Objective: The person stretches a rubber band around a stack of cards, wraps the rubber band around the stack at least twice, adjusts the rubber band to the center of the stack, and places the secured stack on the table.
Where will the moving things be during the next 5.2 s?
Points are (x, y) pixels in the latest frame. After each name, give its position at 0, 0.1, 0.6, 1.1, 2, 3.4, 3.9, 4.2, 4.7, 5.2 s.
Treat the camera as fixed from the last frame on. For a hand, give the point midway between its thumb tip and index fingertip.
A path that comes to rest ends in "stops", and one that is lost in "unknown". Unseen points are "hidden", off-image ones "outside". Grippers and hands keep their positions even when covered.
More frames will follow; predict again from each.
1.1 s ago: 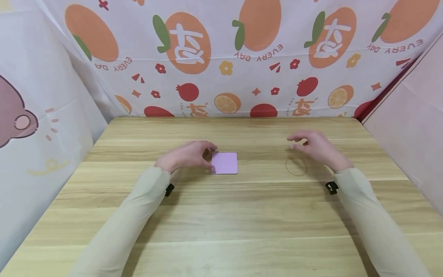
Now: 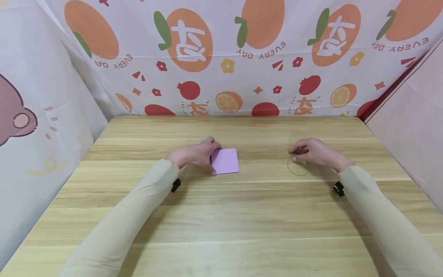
stack of pink cards: (225, 161) (225, 161) (225, 161) (225, 161) (222, 158) (233, 147) (239, 146) (239, 145) (244, 141) (241, 136)
tan rubber band: (298, 167) (298, 167) (298, 167) (297, 167) (287, 154) (258, 136) (250, 139) (249, 139) (253, 137) (251, 134)
left hand: (208, 162) (208, 162) (210, 160) (208, 154) (205, 150) (216, 138) (221, 138) (222, 136) (225, 140) (222, 135)
right hand: (280, 156) (281, 157) (283, 159) (282, 158) (272, 150) (244, 135) (237, 137) (236, 138) (241, 133) (239, 135)

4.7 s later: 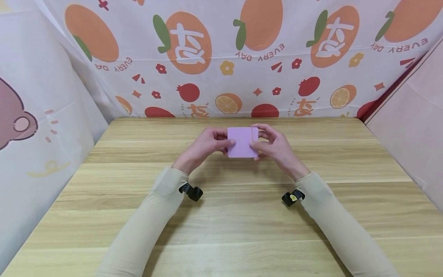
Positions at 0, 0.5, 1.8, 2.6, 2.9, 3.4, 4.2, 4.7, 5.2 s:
stack of pink cards: (243, 142) (240, 138) (223, 121) (223, 121) (224, 121) (230, 125) (243, 143) (245, 146) (247, 145)
tan rubber band: (252, 138) (250, 136) (234, 129) (242, 115) (241, 124) (251, 140) (261, 151) (258, 153) (258, 153)
left hand: (224, 142) (221, 137) (203, 121) (205, 122) (206, 122) (211, 126) (219, 143) (222, 146) (224, 147)
right hand: (240, 135) (238, 137) (228, 159) (247, 124) (242, 131) (239, 140) stops

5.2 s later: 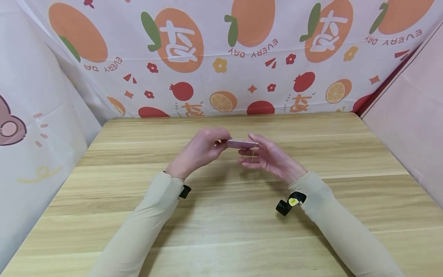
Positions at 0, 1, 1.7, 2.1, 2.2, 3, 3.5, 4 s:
stack of pink cards: (242, 144) (227, 134) (226, 136) (232, 141) (235, 143) (242, 147) (242, 150) (247, 150)
tan rubber band: (253, 152) (237, 133) (235, 134) (241, 140) (244, 143) (251, 148) (251, 150) (255, 151)
left hand: (218, 146) (207, 134) (207, 138) (213, 142) (215, 143) (220, 141) (221, 143) (225, 145)
right hand: (235, 139) (228, 144) (230, 142) (239, 134) stops

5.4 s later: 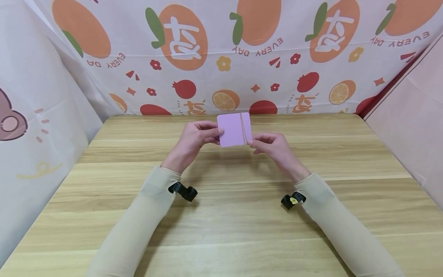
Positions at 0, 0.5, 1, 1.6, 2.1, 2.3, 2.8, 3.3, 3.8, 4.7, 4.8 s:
stack of pink cards: (235, 129) (235, 129) (235, 131) (244, 143) (247, 150) (248, 150) (239, 134) (236, 132) stops
tan rubber band: (244, 129) (244, 129) (243, 130) (251, 144) (254, 152) (255, 151) (245, 134) (242, 132) stops
left hand: (212, 130) (213, 128) (213, 129) (222, 140) (226, 146) (226, 145) (216, 133) (213, 130) stops
right hand: (237, 141) (233, 145) (233, 145) (245, 130) (242, 135) (242, 134) (237, 139) (235, 146) (232, 147) stops

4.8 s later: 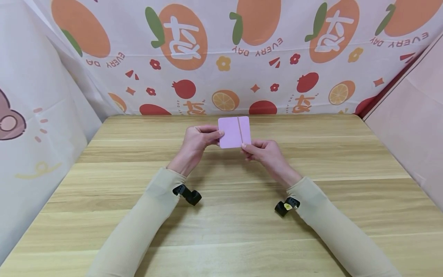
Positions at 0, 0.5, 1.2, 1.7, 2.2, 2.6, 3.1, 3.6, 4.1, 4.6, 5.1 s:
stack of pink cards: (235, 132) (237, 133) (242, 143) (248, 149) (247, 152) (251, 154) (247, 149) (236, 135) stops
tan rubber band: (240, 132) (241, 132) (246, 143) (252, 150) (251, 153) (254, 156) (250, 149) (239, 134) stops
left hand: (212, 130) (215, 131) (220, 140) (226, 145) (226, 145) (230, 148) (226, 143) (213, 130) stops
right hand: (230, 147) (228, 149) (237, 134) (242, 134) (243, 136) (239, 138) (242, 134) (234, 147) (228, 147) (227, 150) (226, 152)

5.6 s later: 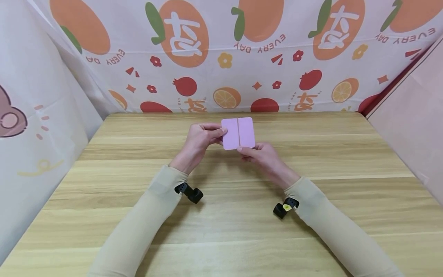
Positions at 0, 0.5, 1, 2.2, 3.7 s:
right hand: (227, 151) (227, 151) (231, 144) (237, 144) unknown

